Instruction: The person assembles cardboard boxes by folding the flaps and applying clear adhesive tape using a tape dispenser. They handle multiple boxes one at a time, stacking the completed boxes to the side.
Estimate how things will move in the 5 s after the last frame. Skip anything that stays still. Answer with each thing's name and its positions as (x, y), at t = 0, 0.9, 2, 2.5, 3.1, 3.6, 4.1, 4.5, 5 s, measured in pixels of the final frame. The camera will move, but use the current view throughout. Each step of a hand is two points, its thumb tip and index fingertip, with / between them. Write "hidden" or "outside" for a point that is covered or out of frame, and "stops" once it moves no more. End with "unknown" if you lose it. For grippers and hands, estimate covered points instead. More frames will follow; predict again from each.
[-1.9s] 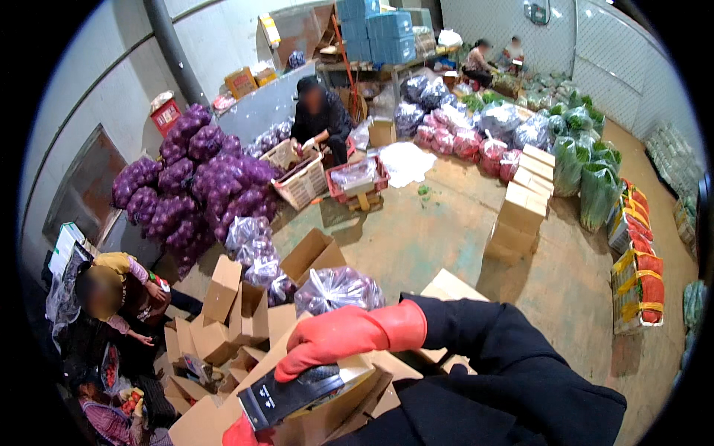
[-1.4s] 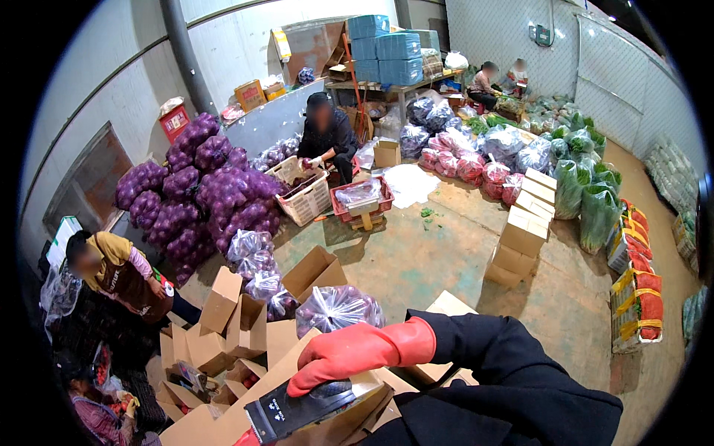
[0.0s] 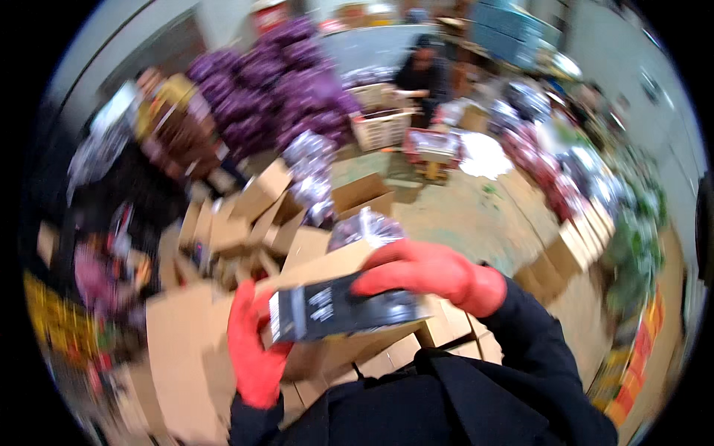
black tape dispenser with yellowish tape roll: (344, 309) (365, 306) (338, 312) (364, 267) (325, 281) (325, 282) (321, 290) (322, 288) (338, 275)
brown cardboard box: (335, 323) (306, 322) (327, 337) (272, 337) (282, 341) (281, 339) (276, 341) (283, 342) (303, 332)
left hand: (299, 328)/(255, 287) (278, 332)/(275, 316) (260, 332)/(256, 323) (233, 334)/(225, 342) (201, 345)/(185, 343) (211, 341)/(197, 347) (227, 356)/(217, 350) (240, 344)/(236, 349) (283, 348)/(283, 352)
right hand: (369, 292)/(366, 289) (390, 283)/(384, 280) (344, 291)/(349, 289) (376, 240)/(383, 233) (311, 250)/(335, 247) (309, 256)/(335, 250) (303, 265)/(331, 255) (301, 262)/(327, 245) (330, 250)/(340, 230)

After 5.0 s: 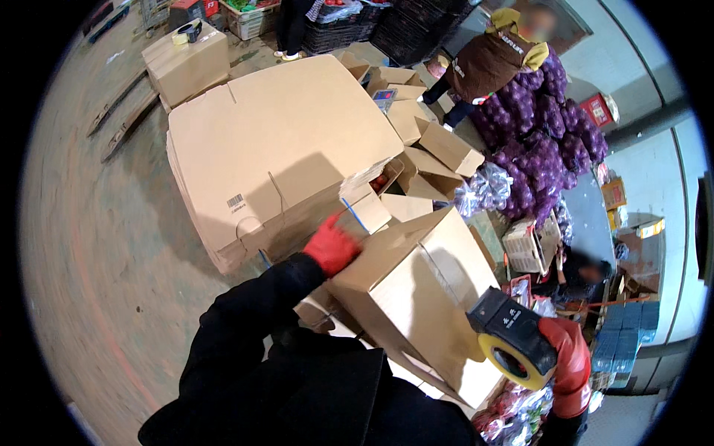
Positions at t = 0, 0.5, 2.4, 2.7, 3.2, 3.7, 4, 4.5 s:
black tape dispenser with yellowish tape roll: (512, 337) (513, 341) (475, 379) (477, 379) (466, 377) (420, 404) (413, 400) (413, 399)
brown cardboard box: (418, 299) (426, 306) (334, 231) (350, 223) (339, 217) (328, 210) (342, 203) (325, 224)
left hand: (353, 255)/(345, 253) (406, 235)/(421, 228) (388, 285)/(429, 258) (420, 336)/(461, 315) (462, 365)/(472, 353) (437, 361)/(440, 345) (492, 378)/(501, 375) (419, 179)/(415, 153)
right hand: (546, 337)/(545, 329) (545, 341)/(547, 329) (477, 365)/(468, 367) (479, 362)/(470, 365) (455, 362)/(471, 349) (415, 401)/(397, 400) (395, 384)/(396, 395) (441, 362)/(437, 358)

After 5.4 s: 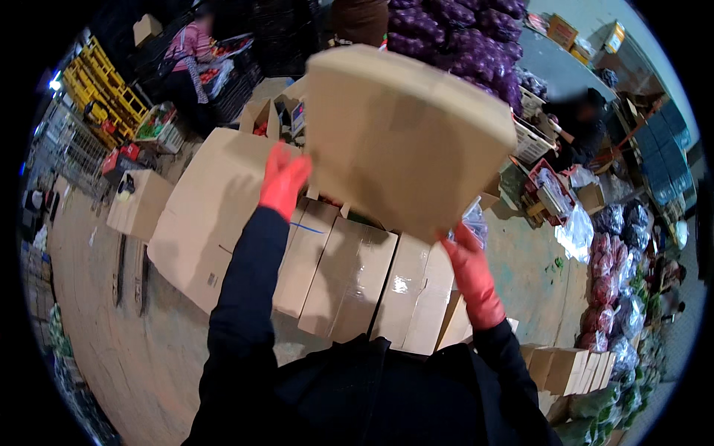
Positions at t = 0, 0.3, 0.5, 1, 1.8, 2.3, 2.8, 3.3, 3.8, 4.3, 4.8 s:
brown cardboard box: (402, 139) (389, 119) stops
brown cardboard box: (206, 212) (206, 212) (206, 212) (206, 212) (219, 215) (185, 198) (275, 191) (424, 264) (417, 294) (422, 304) (406, 302)
left hand: (303, 165)/(288, 146) (327, 209)/(317, 195) (332, 280)/(327, 270) (338, 310)/(327, 293) (177, 233)/(166, 230) (176, 243)/(172, 246) (194, 220)/(199, 223) (340, 210)/(347, 181) (451, 225)/(445, 180) (430, 239)/(434, 178) (307, 239)/(376, 205)
right hand: (446, 247)/(452, 223) (422, 264)/(416, 258) (437, 300)/(430, 298) (433, 311)/(430, 309) (303, 282)/(306, 275) (256, 287)/(268, 287) (299, 225)/(318, 218) (431, 301)/(440, 296) (441, 287)/(453, 252) (449, 272)/(471, 240) (549, 310)/(586, 291)

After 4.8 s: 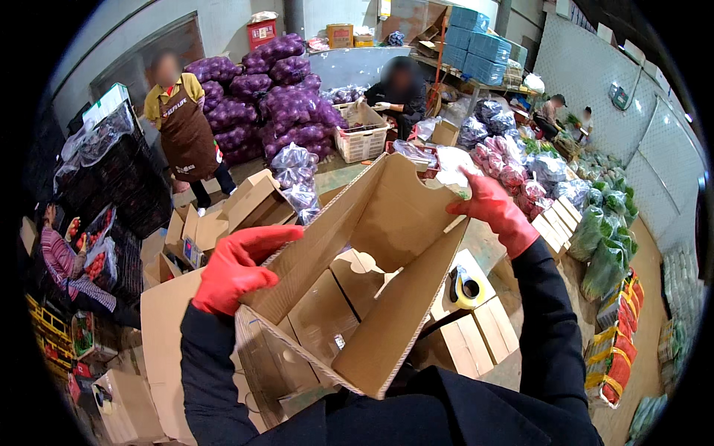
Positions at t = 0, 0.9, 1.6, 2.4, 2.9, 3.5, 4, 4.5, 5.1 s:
brown cardboard box: (357, 273) (333, 249) (323, 271) (322, 267) (320, 267) (328, 276) (331, 278) (336, 273) (341, 278)
left hand: (267, 286)/(289, 232) (236, 243)/(257, 263) (242, 280)/(262, 267) (255, 291)/(223, 269) (359, 309)/(337, 277) (328, 292)/(321, 264) (324, 265)/(311, 223) (331, 250)/(295, 228) (339, 280)/(303, 251)
right hand: (455, 208)/(466, 175) (438, 219)/(451, 226) (398, 271)/(387, 275) (386, 231)/(387, 197) (359, 199)/(339, 152) (370, 266)/(347, 230) (351, 318)/(332, 263) (393, 274)/(347, 239) (389, 276)/(349, 250)

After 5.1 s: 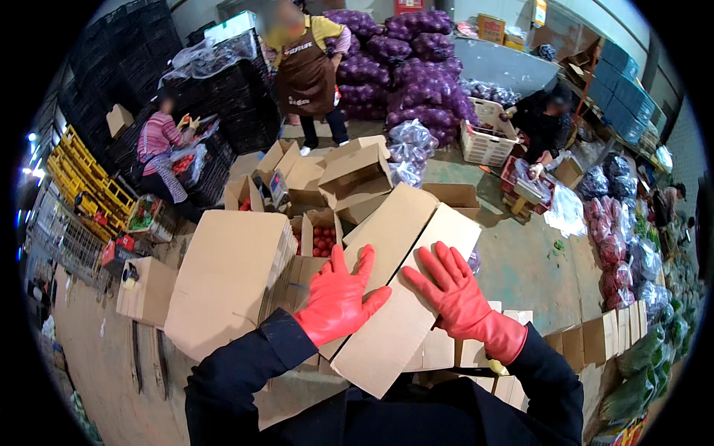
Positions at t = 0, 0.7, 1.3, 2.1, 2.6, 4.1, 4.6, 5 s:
black tape dispenser with yellowish tape roll: (498, 365) (500, 339) (506, 357) (559, 256) (454, 242) (472, 262) (484, 256) (486, 256)
brown cardboard box: (396, 284) (372, 277) (381, 275) (400, 286) (395, 293) (390, 302) (390, 302) (407, 308)
left hand: (385, 293)/(365, 247) (347, 306)/(346, 258) (364, 309)/(352, 261) (397, 295)/(383, 272) (407, 298)/(396, 288) (335, 212)/(336, 212) (370, 238)/(371, 255) (388, 259)/(387, 266)
right hand: (437, 312)/(409, 270) (503, 337)/(512, 345) (487, 355)/(506, 357) (585, 274)/(575, 258) (481, 225)/(459, 234) (487, 238)/(474, 248) (501, 217)/(481, 235) (501, 210)/(480, 228)

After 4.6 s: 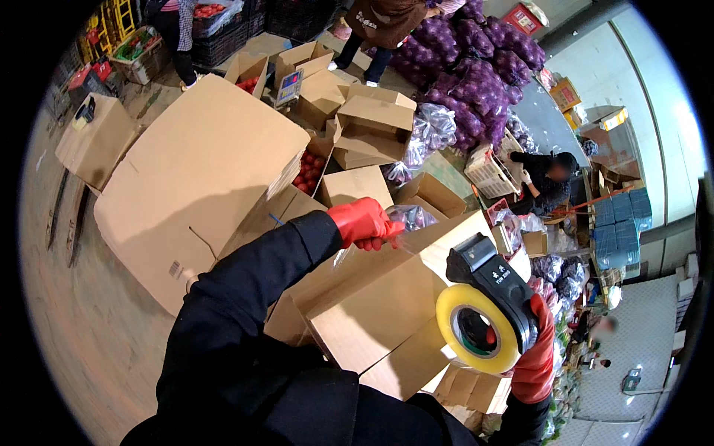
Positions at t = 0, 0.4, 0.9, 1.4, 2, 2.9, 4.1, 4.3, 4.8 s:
black tape dispenser with yellowish tape roll: (485, 306) (488, 308) (485, 309) (471, 284) (474, 276) (473, 294) (485, 403) (481, 415) (458, 404)
brown cardboard box: (396, 312) (396, 313) (404, 303) (375, 344) (379, 314) (378, 323) (421, 315) (426, 314) (430, 319)
left hand: (404, 230)/(391, 245) (399, 254)/(387, 255) (398, 257)/(413, 248) (445, 376)/(444, 329) (418, 311)/(417, 279) (425, 337)/(408, 287) (420, 340)/(402, 286) stops
right hand: (535, 300)/(504, 295) (542, 299)/(510, 292) (526, 306)/(502, 305) (525, 268)/(490, 267) (528, 247)/(490, 249) (528, 269)/(494, 244) (519, 396)/(489, 398) (508, 419)/(489, 418) (478, 412)/(464, 410)

